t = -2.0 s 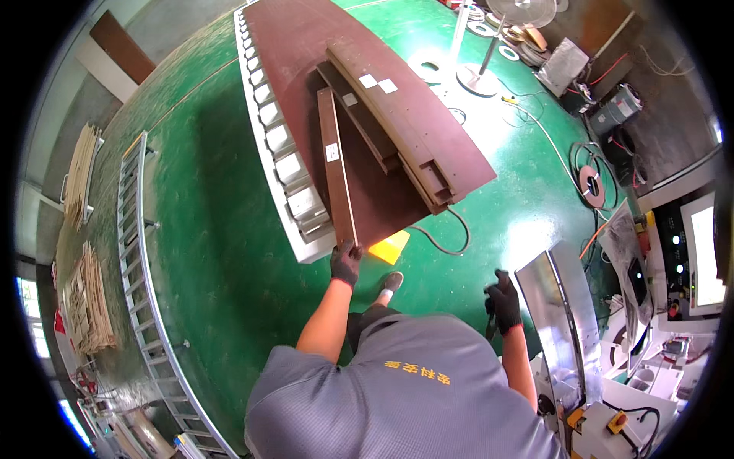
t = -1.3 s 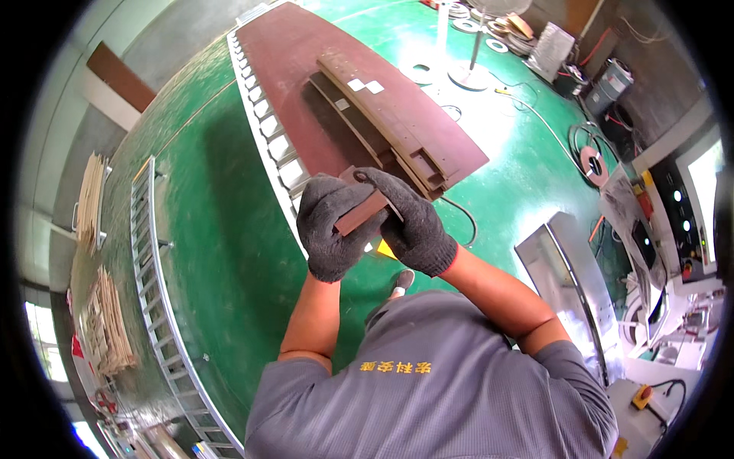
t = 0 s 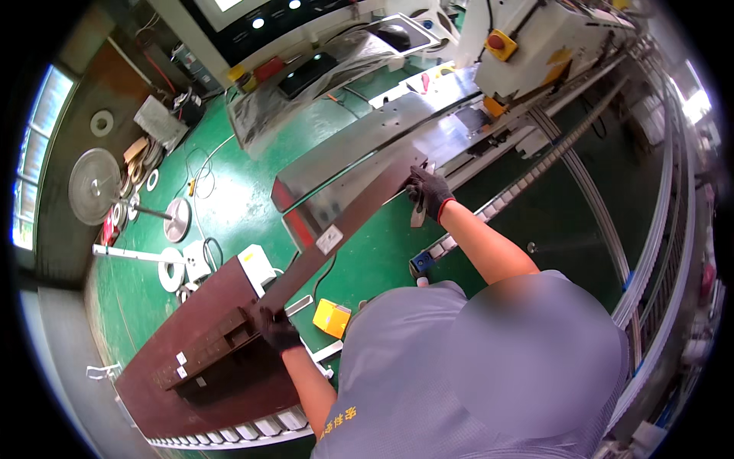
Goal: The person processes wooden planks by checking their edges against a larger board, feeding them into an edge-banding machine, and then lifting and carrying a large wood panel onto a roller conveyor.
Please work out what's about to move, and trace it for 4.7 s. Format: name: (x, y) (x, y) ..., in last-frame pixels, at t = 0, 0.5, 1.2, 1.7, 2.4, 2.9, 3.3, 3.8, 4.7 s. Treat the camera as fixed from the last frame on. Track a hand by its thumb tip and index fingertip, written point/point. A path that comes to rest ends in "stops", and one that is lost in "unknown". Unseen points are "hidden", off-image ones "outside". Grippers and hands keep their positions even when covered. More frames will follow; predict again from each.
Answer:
narrow brown wooden plank: (338, 232) (392, 151) (418, 138) hidden hidden hidden hidden hidden hidden
narrow brown wooden plank: (210, 378) (210, 378) (210, 378) (209, 371) (254, 399) outside (244, 453) (239, 433) (267, 329)
flat metal scraper blade: (420, 207) (388, 203) hidden hidden (351, 278) (266, 439) (250, 414) (250, 392) (300, 294)
left hand: (261, 310)/(263, 298) (300, 254)/(296, 247) (279, 382)/(283, 383) (252, 345)/(249, 361) (327, 375)/(324, 373) (271, 452)/outside (251, 422)/(234, 434) (249, 401)/(229, 411) (264, 387)/(271, 371)
right hand: (411, 169)/(410, 175) (381, 165)/(411, 151) (442, 124)/(444, 129) (439, 140)/(443, 147) (318, 286)/(306, 279) (278, 430)/(248, 446) (261, 417)/(230, 425) (260, 397)/(225, 404) (270, 291)/(269, 288)

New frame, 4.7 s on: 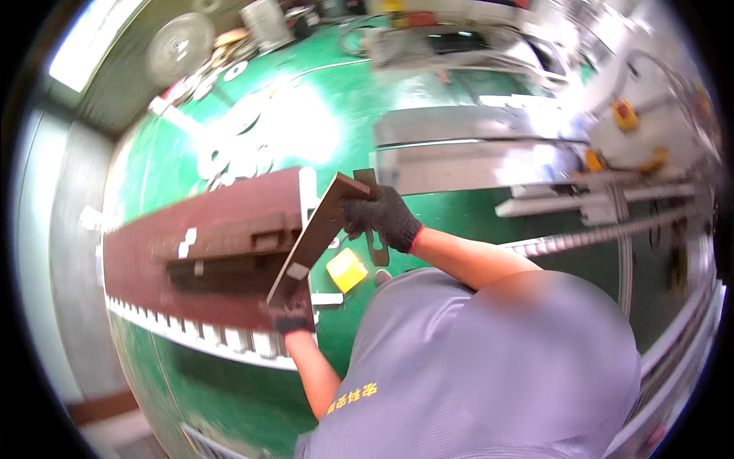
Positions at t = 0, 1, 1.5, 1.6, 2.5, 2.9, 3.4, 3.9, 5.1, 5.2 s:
narrow brown wooden plank: (312, 243) (527, 150) (536, 153) (550, 156) hidden hidden hidden hidden hidden hidden
narrow brown wooden plank: (213, 269) (213, 269) (213, 269) (213, 269) (212, 269) (219, 285) (250, 341) (223, 389) (357, 231) (401, 209)
flat metal scraper blade: (373, 224) (497, 190) (479, 199) (475, 201) (434, 223) (429, 231) (327, 264) (252, 346) (432, 218) (480, 212)
left hand: (262, 299)/(276, 288) (338, 215)/(335, 203) (265, 282)/(277, 285) (266, 273)/(280, 274) (264, 258)/(259, 267) (272, 280)/(272, 278) (318, 376)/(318, 379) (251, 355)/(222, 364) (270, 289)/(276, 279) (280, 256)/(284, 248)
right hand: (347, 206)/(344, 204) (507, 157)/(513, 158) (548, 170)/(548, 173) (563, 160)/(557, 166) (413, 212)/(405, 201) (407, 225)/(400, 212) (335, 266)/(318, 258) (260, 349)/(217, 350) (426, 179)/(420, 182) (491, 169)/(486, 173)

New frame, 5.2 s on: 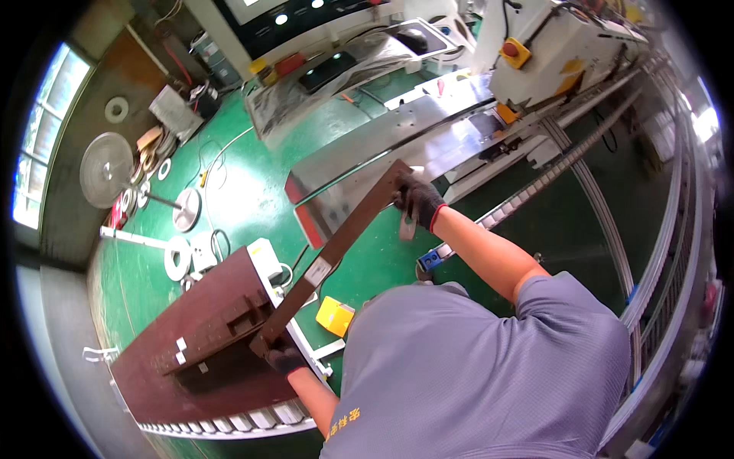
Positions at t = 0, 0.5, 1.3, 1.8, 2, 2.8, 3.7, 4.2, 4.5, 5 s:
narrow brown wooden plank: (329, 257) (394, 158) (415, 146) hidden hidden hidden hidden hidden hidden hidden
narrow brown wooden plank: (214, 363) (214, 363) (214, 363) (214, 363) (210, 369) (247, 435) (235, 425) (279, 328) (329, 239) (388, 160)
flat metal scraper blade: (409, 218) (389, 208) hidden hidden hidden (286, 330) (238, 395) (315, 281) (412, 206) (381, 210)
left hand: (259, 338)/(260, 329) (308, 241)/(311, 239) (283, 365)/(282, 365) (253, 340)/(239, 350) (249, 354)/(242, 363) (314, 446)/(306, 456) (247, 396)/(223, 407) (262, 376)/(263, 369) (251, 313)/(253, 303) (314, 261)/(318, 256)
right hand: (401, 174)/(398, 180) (378, 172)/(399, 159) (458, 127)/(459, 133) (431, 146)/(434, 143) (413, 172)/(415, 166) (298, 330)/(275, 325) (252, 408)/(216, 406) (282, 275)/(292, 283) (417, 163)/(412, 175) (372, 173)/(405, 160)

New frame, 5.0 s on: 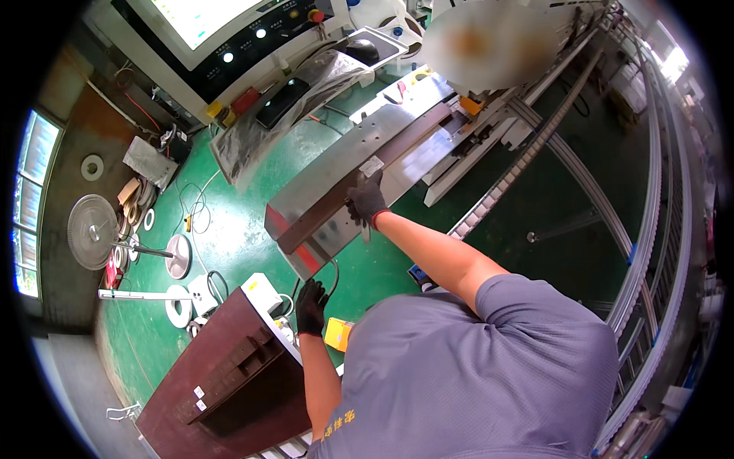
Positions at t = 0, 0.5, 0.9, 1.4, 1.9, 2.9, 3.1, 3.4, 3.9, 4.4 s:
narrow brown wooden plank: (362, 176) (387, 151) (402, 145) hidden hidden hidden hidden hidden hidden hidden
long brown drilled plank: (219, 389) (219, 389) (219, 389) (216, 389) (254, 410) outside outside outside (242, 418) (243, 392)
long brown drilled plank: hidden hidden hidden hidden (268, 391) (253, 413) stops
flat metal scraper blade: (366, 225) (382, 213) (394, 205) (409, 194) (347, 281) outside (273, 451) (264, 439) hidden hidden
left hand: (310, 286)/(313, 280) (323, 328)/(324, 323) (257, 393)/(255, 404) (239, 357)/(245, 362) (311, 378)/(305, 381) outside (276, 456)/outside (272, 440)/(254, 454) (242, 406)/(228, 406) (250, 390)/(220, 384)
right hand: (350, 191)/(381, 171) (391, 152)/(395, 154) (436, 116)/(430, 122) (388, 178)/(387, 173) (314, 286)/(302, 277) outside (286, 454)/outside (281, 447)/(243, 453) (260, 420)/(233, 410) (257, 400)/(233, 381)

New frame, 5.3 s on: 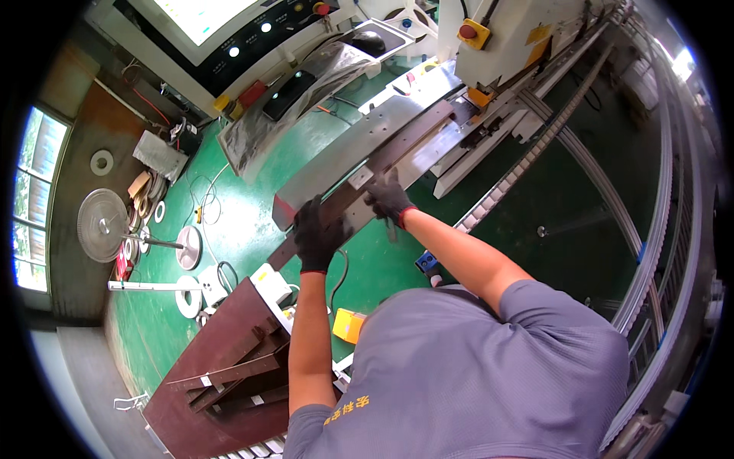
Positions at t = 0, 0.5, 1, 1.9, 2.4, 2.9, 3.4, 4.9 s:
long brown drilled plank: (361, 179) (402, 149) (425, 106) hidden hidden hidden hidden hidden
long brown drilled plank: (259, 399) (259, 399) (266, 389) outside (284, 440) (281, 398) (342, 294) (415, 135)
flat metal scraper blade: (391, 225) hidden hidden outside (271, 440) (297, 371) (427, 201) hidden
left hand: (341, 221)/(323, 204) (273, 375)/(259, 386) (327, 357)/(322, 378) outside (276, 446)/(255, 458) (284, 430)/(249, 433) (279, 394)/(278, 385) (273, 355)/(274, 355)
right hand: (370, 193)/(369, 183) (416, 142)/(421, 138) (438, 99)/(435, 109) outside (283, 442)/(245, 453) (320, 386)/(279, 380) (410, 168)/(408, 169) (437, 116)/(436, 128)

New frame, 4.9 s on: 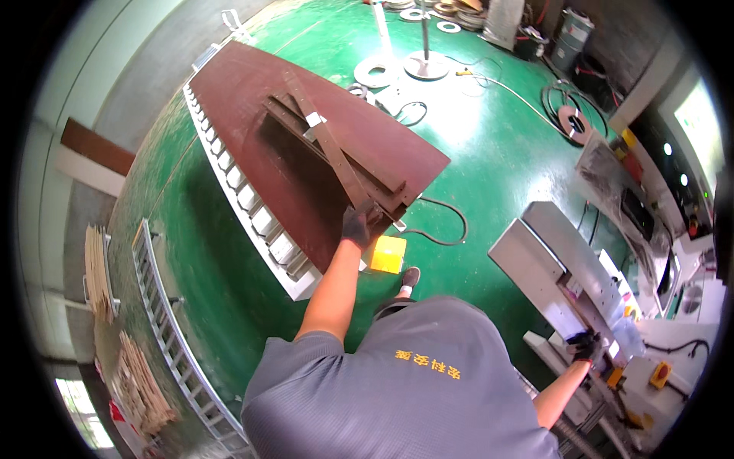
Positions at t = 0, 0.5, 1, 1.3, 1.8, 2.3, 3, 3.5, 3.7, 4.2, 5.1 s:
long brown drilled plank: (587, 316) (605, 344) hidden hidden hidden hidden hidden hidden hidden hidden hidden
long brown drilled plank: (325, 138) (289, 196) (228, 223) (296, 256) (323, 270) (327, 271) (413, 259) (518, 272) (549, 279) (571, 300) (599, 333)
flat metal scraper blade: hidden (557, 319) (492, 302) (336, 250) (355, 250) (362, 252) (505, 331) (532, 344) (520, 320) (547, 329) (547, 324)
left hand: (369, 201)/(368, 200) (346, 247)/(343, 246) (240, 235)/(217, 222) (323, 265)/(289, 250) (344, 265)/(332, 249) (354, 265)/(338, 247) (303, 198)/(301, 194) (394, 182)/(405, 182) (452, 193)/(460, 200) (445, 212)/(448, 201) (375, 170)/(342, 180)
right hand: (599, 330)/(590, 331) (582, 302)/(572, 305) (414, 240)/(395, 202) (325, 256)/(284, 211) (336, 266)/(308, 219) (344, 264)/(319, 221) (505, 312)/(515, 283) (551, 325)/(558, 323) (541, 297)/(558, 295) (569, 312)/(570, 313) (574, 301)/(567, 306)

